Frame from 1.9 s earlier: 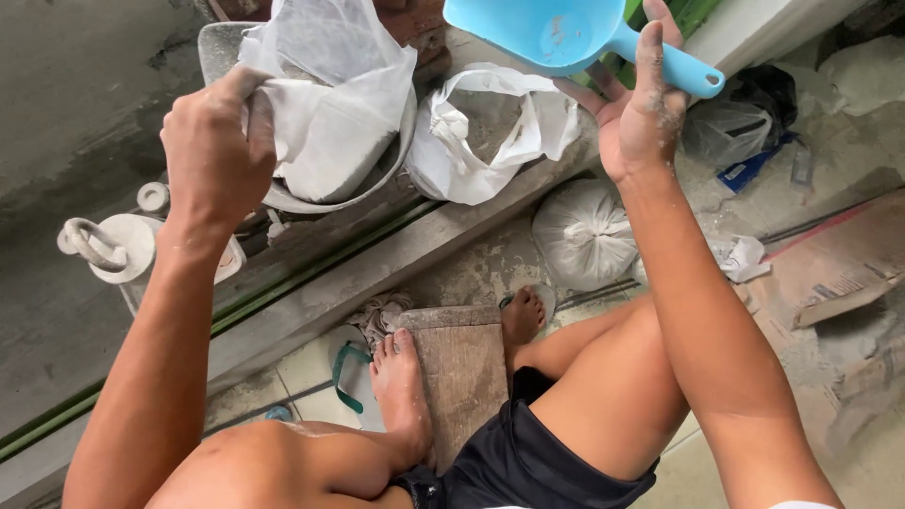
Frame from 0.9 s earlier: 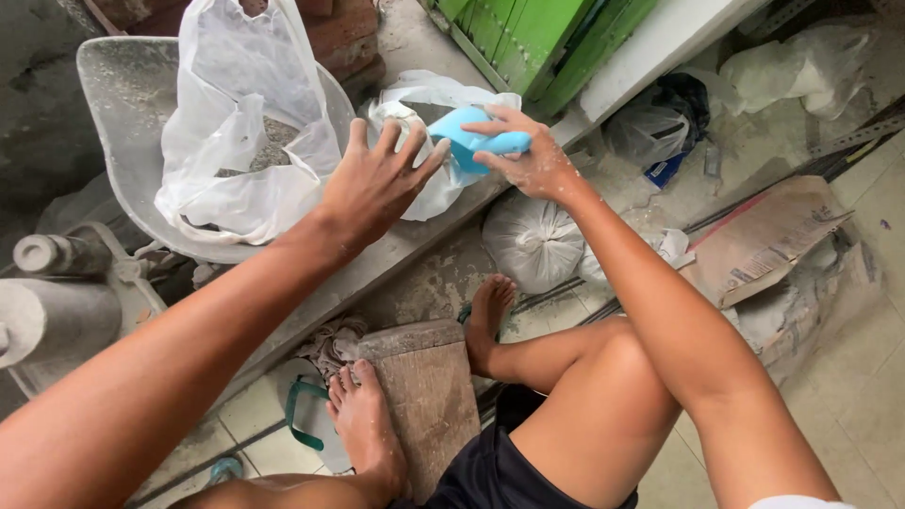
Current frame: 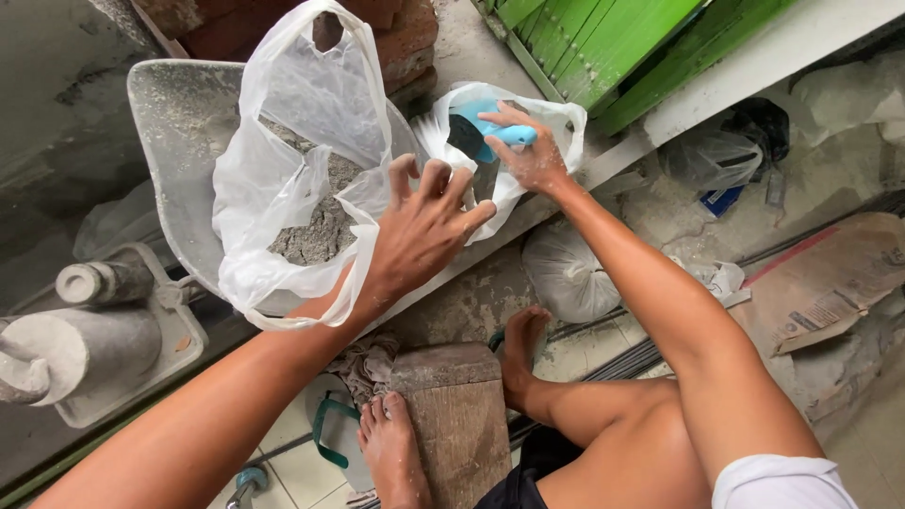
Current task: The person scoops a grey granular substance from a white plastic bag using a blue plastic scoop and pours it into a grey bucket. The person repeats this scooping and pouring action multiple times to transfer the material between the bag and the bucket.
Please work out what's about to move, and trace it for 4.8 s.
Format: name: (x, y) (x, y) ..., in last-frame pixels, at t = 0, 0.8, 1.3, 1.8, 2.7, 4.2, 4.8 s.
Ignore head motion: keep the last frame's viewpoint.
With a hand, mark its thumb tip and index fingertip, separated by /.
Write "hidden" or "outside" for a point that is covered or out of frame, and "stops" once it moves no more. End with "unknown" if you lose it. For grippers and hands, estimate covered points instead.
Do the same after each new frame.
blue plastic scoop: (485, 127) (489, 138) (498, 148) (545, 130) (571, 93) (333, 178) (381, 154)
large translucent plastic bag: (304, 177) (304, 177) (304, 177) (304, 177) (329, 187) (274, 200) (293, 208)
small white plastic bag: (495, 148) (482, 158) (499, 169) (494, 202) (539, 167) stops
left hand: (446, 208)/(479, 203) (462, 201)/(468, 213) (461, 199)/(474, 206) (461, 198)/(468, 193) (355, 194)/(215, 112) (189, 111)/(170, 186) (196, 53)/outside
right hand: (487, 138)/(478, 118) (486, 131)/(485, 112) (517, 135)/(512, 119) (594, 117)/(576, 111) (681, 107)/(615, 105) (329, 208)/(318, 143) (387, 195)/(367, 135)

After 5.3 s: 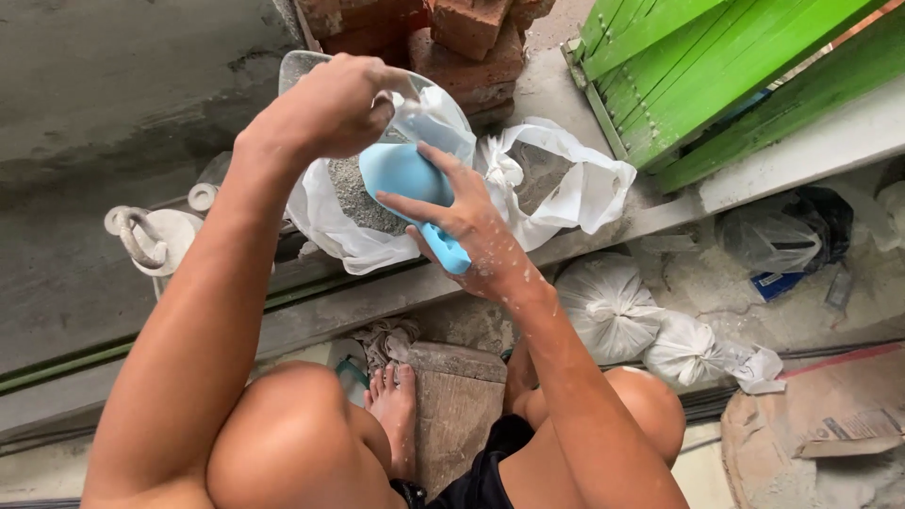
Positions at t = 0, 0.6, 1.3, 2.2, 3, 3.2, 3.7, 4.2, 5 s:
blue plastic scoop: (407, 184) (416, 168) (421, 170) (414, 183) (431, 190) (406, 207) (451, 171) (627, 133) (532, 181)
large translucent plastic bag: (361, 191) (357, 194) (360, 149) (362, 156) (367, 216) (367, 224) (373, 160) stops
small white plastic bag: (554, 181) (554, 181) (554, 181) (554, 181) (554, 181) (554, 181) (554, 181) (554, 181) (524, 156)
left hand: (378, 103)/(415, 100) (376, 89)/(358, 61) (400, 235)/(379, 241) (371, 221)/(361, 223) (423, 135)/(434, 129) (424, 129)/(414, 129) (405, 56)/(406, 44) (505, 193)/(548, 157) (501, 212)/(499, 210)
right hand: (412, 222)/(379, 199) (426, 210)/(396, 190) (423, 211)/(407, 172) (418, 198)/(406, 159) (412, 210)/(403, 171) (402, 236)/(387, 192) (473, 174)/(467, 132) (687, 130)/(686, 97) (510, 181)/(515, 168)

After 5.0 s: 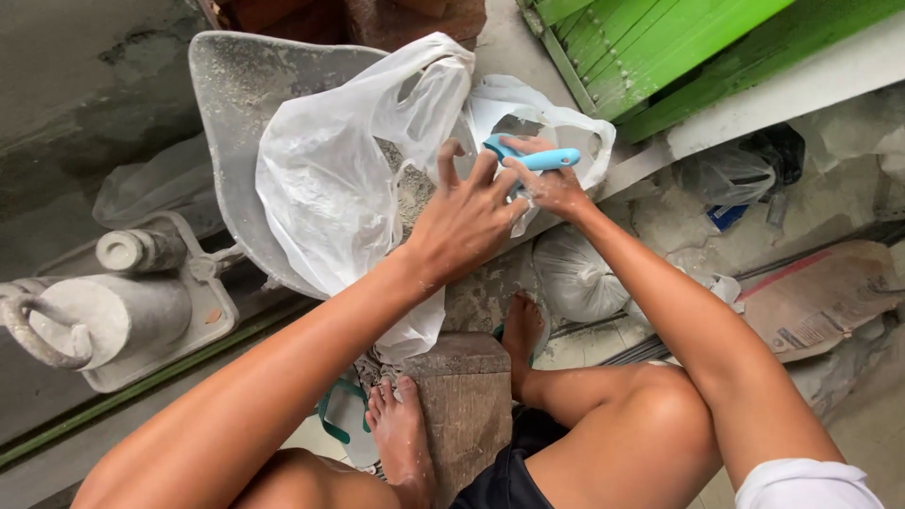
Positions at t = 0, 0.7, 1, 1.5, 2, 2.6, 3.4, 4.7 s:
blue plastic scoop: (520, 156) (539, 163) (589, 143) (692, 103) (575, 164) (651, 162) (471, 132) (459, 221)
large translucent plastic bag: (361, 177) (361, 177) (361, 177) (408, 198) (371, 204) (370, 195) (368, 204) (360, 187)
small white plastic bag: (534, 141) (545, 140) (534, 187) (531, 212) stops
left hand: (512, 207)/(508, 204) (504, 207)/(500, 206) (500, 209)/(510, 197) (450, 218)/(366, 113) (408, 261)/(321, 178) (308, 173)/(299, 200) (328, 155)/(304, 198) (279, 201)/(275, 238)
right hand: (498, 160)/(498, 142) (578, 151)/(560, 141) (654, 138)/(628, 126) (805, 121)/(744, 90) (728, 178)/(630, 128) (862, 191)/(705, 125) (550, 94)/(497, 64) (455, 261)/(453, 227)

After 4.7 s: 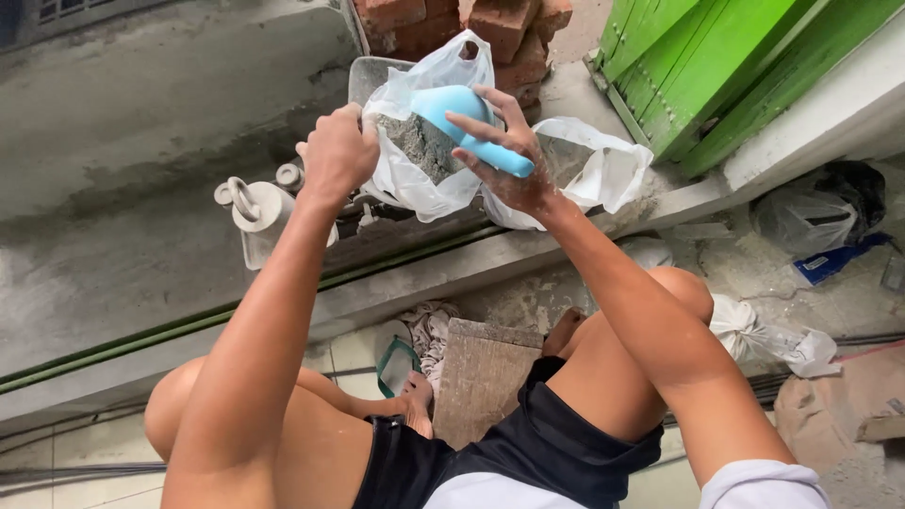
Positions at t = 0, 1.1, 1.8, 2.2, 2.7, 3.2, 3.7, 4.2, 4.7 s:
blue plastic scoop: (457, 119) (612, 69) (569, 165) (550, 156) (560, 157) (572, 172) (575, 191) (563, 165) (641, 139)
large translucent plastic bag: (421, 139) (430, 116) (412, 120) stops
small white plastic bag: (580, 170) (580, 170) (555, 161) (554, 147) (556, 132) (554, 126) (548, 151) (537, 143) (526, 166)
left hand: (368, 117)/(362, 142) (363, 115)/(364, 104) (498, 176)/(525, 142) (504, 173)/(517, 154) (518, 162)/(524, 156) (523, 162)/(531, 152) (523, 159)/(525, 159) (519, 151)/(524, 150) (592, 279)/(585, 289)
right hand: (456, 152)/(450, 118) (701, 74)/(691, 54) (561, 186)/(559, 159) (543, 170)/(545, 144) (553, 178)/(547, 156) (556, 169)/(559, 154) (573, 176)/(582, 172) (571, 158)/(577, 172) (689, 154)/(692, 146)

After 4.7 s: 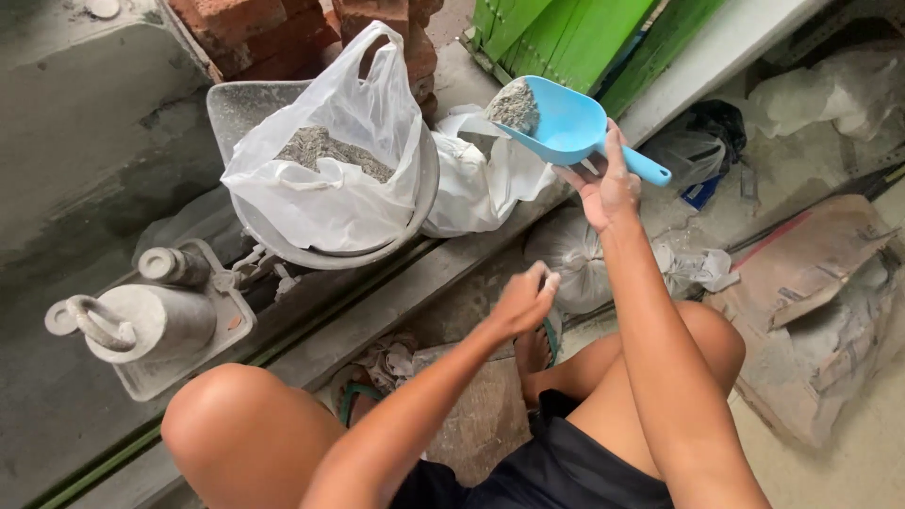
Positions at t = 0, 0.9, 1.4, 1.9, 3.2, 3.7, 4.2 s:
blue plastic scoop: (563, 123) (505, 98) (432, 114) (406, 140) (590, 81) hidden hidden
left hand: (560, 277)/(551, 287) (582, 314)/(535, 327) (324, 245)/(320, 216) (371, 181)/(363, 179) (462, 140)/(431, 89) (549, 274)/(543, 264) (528, 313)/(533, 303)
right hand: (615, 131)/(611, 121) (600, 101)/(561, 80) (489, 98)/(477, 70) (429, 153)/(431, 101) (641, 93)/(657, 62) unknown

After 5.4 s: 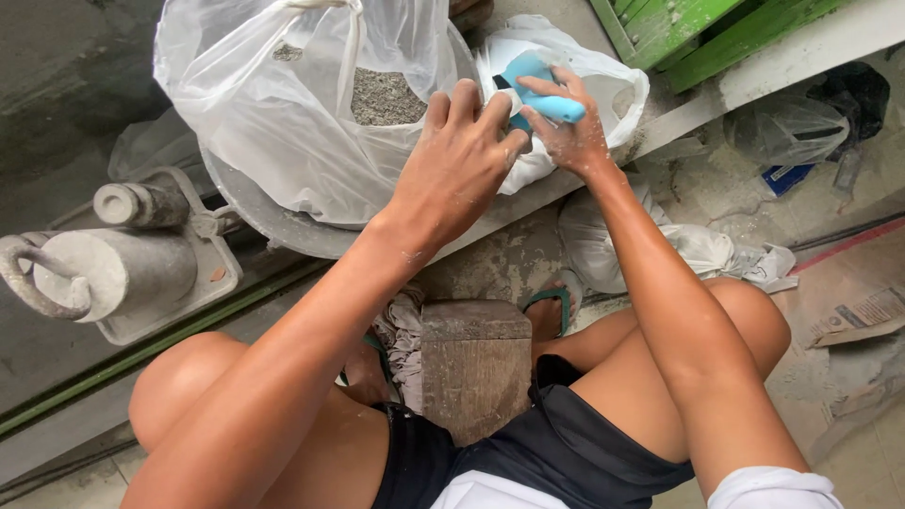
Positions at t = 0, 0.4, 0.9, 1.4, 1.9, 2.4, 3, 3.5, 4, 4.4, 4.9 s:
blue plastic scoop: (533, 85) (532, 101) (540, 100) (575, 84) (706, 74) outside (495, 48) (416, 130) (408, 106) (380, 101) (379, 108)
large translucent plastic bag: (318, 99) (318, 99) (318, 99) (318, 99) (318, 99) (359, 90) (366, 118) (358, 95) (358, 119) (339, 120) (349, 115)
small white plastic bag: (566, 96) (552, 101) (560, 109) (553, 150) (574, 179) stops
left hand: (483, 141)/(504, 134) (493, 145)/(501, 153) (491, 159)/(499, 158) (512, 152)/(514, 143) (541, 124)/(536, 97) (319, 102)/(223, 9) (283, 140)/(285, 183) (313, 116)/(300, 124) (283, 75)/(293, 3) (234, 29)/(239, 8) (260, 205)/(280, 166)
right hand: (525, 110)/(521, 81) (539, 100)/(536, 81) (566, 92)/(557, 82) (631, 97)/(615, 88) (797, 114)/(752, 95) (810, 52)/(710, 34) (629, 41)/(583, 20) (401, 147)/(400, 57) (394, 129)/(386, 41) (401, 170)/(351, 131) (400, 170)/(358, 152)

